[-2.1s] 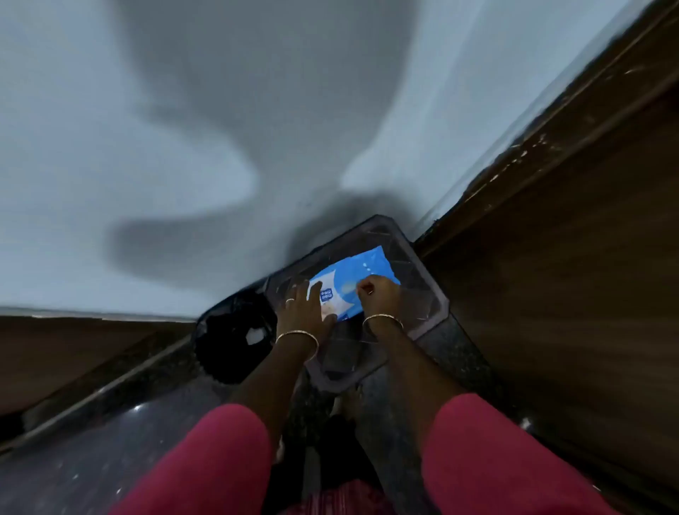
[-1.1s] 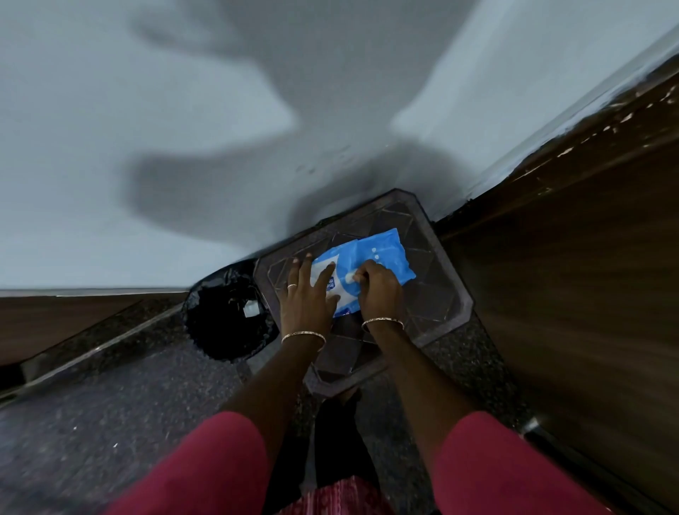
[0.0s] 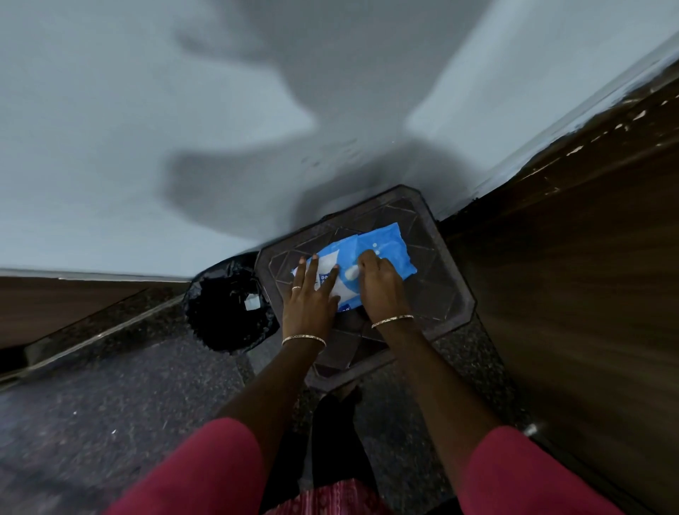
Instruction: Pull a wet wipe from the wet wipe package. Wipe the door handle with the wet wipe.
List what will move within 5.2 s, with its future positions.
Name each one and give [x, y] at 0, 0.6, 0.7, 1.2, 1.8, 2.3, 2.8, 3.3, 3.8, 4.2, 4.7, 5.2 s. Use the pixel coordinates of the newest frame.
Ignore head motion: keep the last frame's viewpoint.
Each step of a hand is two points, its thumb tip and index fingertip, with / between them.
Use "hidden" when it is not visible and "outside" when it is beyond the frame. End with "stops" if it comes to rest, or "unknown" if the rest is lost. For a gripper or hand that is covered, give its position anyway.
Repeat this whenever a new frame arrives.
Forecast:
white wet wipe: [352, 272] [350, 272] [356, 269] [353, 267] [371, 266] [391, 265] [419, 308] [529, 514] hidden hidden outside outside
left hand: [335, 299]/[333, 267] [334, 296]/[331, 263] [335, 295]/[330, 261] [333, 305]/[339, 269] [349, 297]/[349, 261] [352, 301]/[351, 262] [409, 311]/[402, 308] [504, 454]/[512, 466] unknown
right hand: [362, 276]/[363, 265] [357, 277]/[361, 270] [367, 269]/[372, 267] [365, 268]/[366, 266] [386, 266]/[389, 264] [409, 259]/[410, 254] [457, 287]/[453, 284] outside/[575, 474] unknown

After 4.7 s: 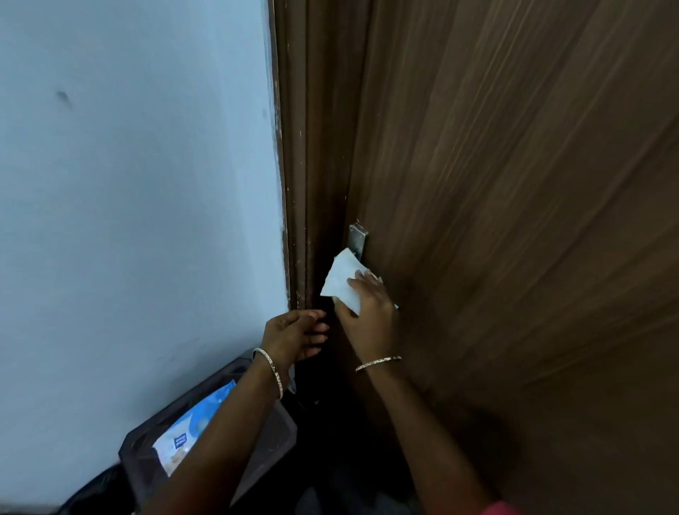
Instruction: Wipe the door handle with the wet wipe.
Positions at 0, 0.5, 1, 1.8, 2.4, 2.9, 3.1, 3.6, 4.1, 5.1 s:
white wet wipe: [344, 279] [332, 264] [342, 270] [338, 261] [359, 289] [365, 288] [350, 259] [329, 255] [351, 221] [340, 225]
left hand: [315, 314]/[326, 316] [311, 280]/[321, 281] [320, 272]/[327, 273] [316, 276]/[325, 277] [315, 276]/[324, 276] [319, 275]/[328, 276] [321, 275]/[330, 273] [315, 274]/[323, 272] [327, 268]/[338, 268] [329, 272]/[342, 268]
right hand: [339, 300]/[348, 285] [339, 278]/[336, 268] [357, 288]/[355, 270] [337, 273]/[347, 264] [357, 274]/[353, 271] [370, 282]/[372, 279] [361, 274]/[362, 260] [332, 285]/[330, 263] [359, 252]/[358, 227] [341, 245]/[341, 232]

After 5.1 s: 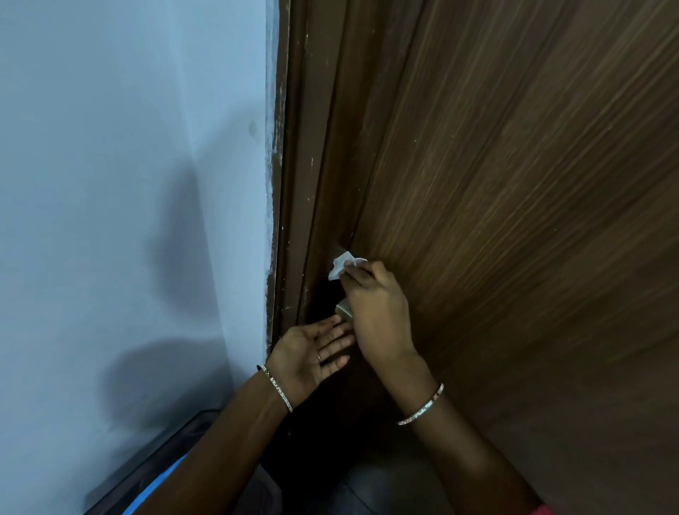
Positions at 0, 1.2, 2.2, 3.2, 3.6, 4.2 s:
white wet wipe: [344, 265] [347, 262] [356, 264] [355, 296] [367, 306] [393, 341]
left hand: [332, 325]/[346, 317] [339, 326]/[351, 320] [342, 329]/[355, 316] [326, 318]/[329, 303] [366, 325]/[361, 301] [377, 340]/[385, 339]
right hand: [348, 291]/[344, 273] [369, 288]/[360, 260] [363, 300]/[369, 273] [364, 307]/[362, 298] [377, 322]/[364, 313] [413, 344]/[405, 330]

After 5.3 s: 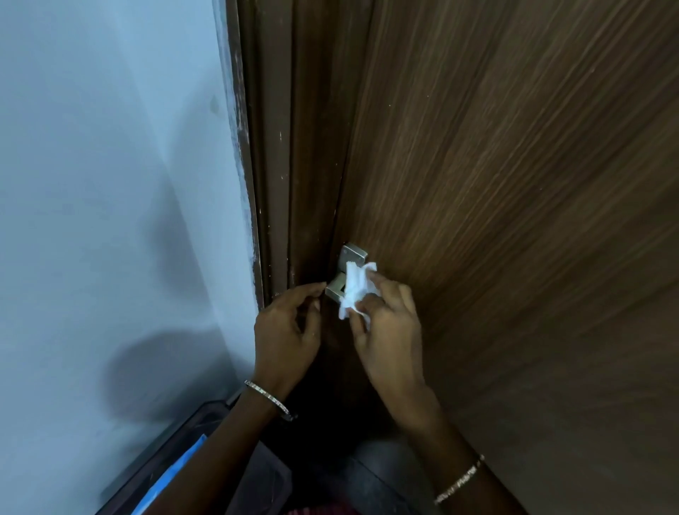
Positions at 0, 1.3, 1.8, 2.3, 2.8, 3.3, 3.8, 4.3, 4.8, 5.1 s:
white wet wipe: [356, 289] [347, 271] [352, 255] [341, 269] [340, 269] [361, 242] [355, 249] [342, 255] [328, 276] [326, 279]
left hand: [314, 303]/[324, 281] [336, 268]/[337, 268] [341, 253]/[338, 234] [335, 261]/[337, 278] [330, 263]/[340, 275] [353, 246]/[356, 235] [358, 272]/[365, 256] [330, 256]/[334, 243] [316, 287]/[328, 284] [330, 293]/[329, 286]
right hand: [352, 316]/[357, 307] [376, 327]/[375, 308] [377, 327]/[374, 308] [376, 329]/[375, 309] [376, 328]/[374, 312] [376, 329]/[373, 314] stops

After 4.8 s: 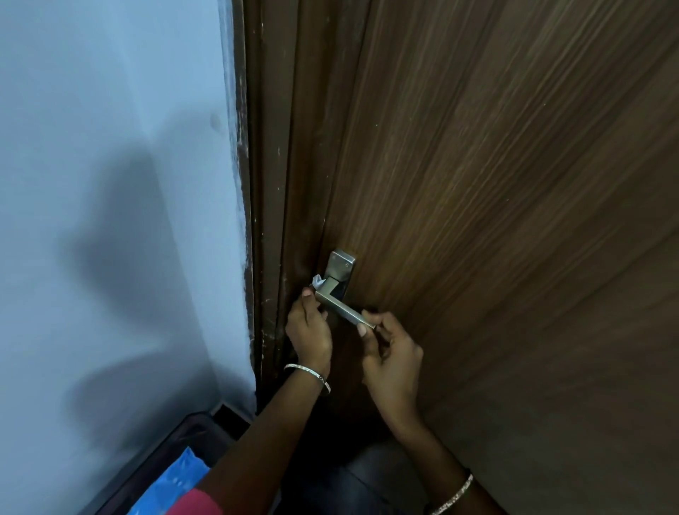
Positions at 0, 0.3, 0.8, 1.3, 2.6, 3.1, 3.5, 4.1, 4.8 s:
white wet wipe: [317, 281] [315, 284] [319, 278] [318, 283] [340, 293] [328, 292] [324, 308] [324, 307] [319, 282]
left hand: [306, 291]/[317, 289] [319, 297]/[317, 291] [326, 299]/[322, 291] [331, 304]/[323, 297] [345, 294]/[337, 287] [330, 302]/[327, 293] [326, 312]/[322, 304] [324, 302]/[323, 296] [325, 301]/[318, 286]

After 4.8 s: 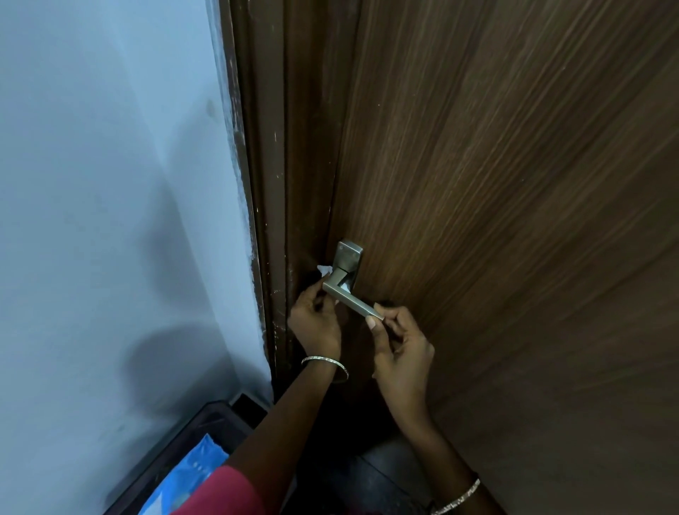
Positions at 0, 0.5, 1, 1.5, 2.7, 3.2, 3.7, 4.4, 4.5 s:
white wet wipe: [327, 273] [326, 282] [331, 267] [334, 266] [328, 262] [341, 290] [338, 290] [329, 264] [322, 275]
left hand: [333, 293]/[326, 278] [324, 297]/[322, 287] [321, 271]/[325, 258] [329, 264]/[332, 259] [329, 265]/[330, 276] [328, 293]/[346, 292] [333, 292]/[344, 289] [328, 272]/[329, 267] [324, 276]/[327, 274]

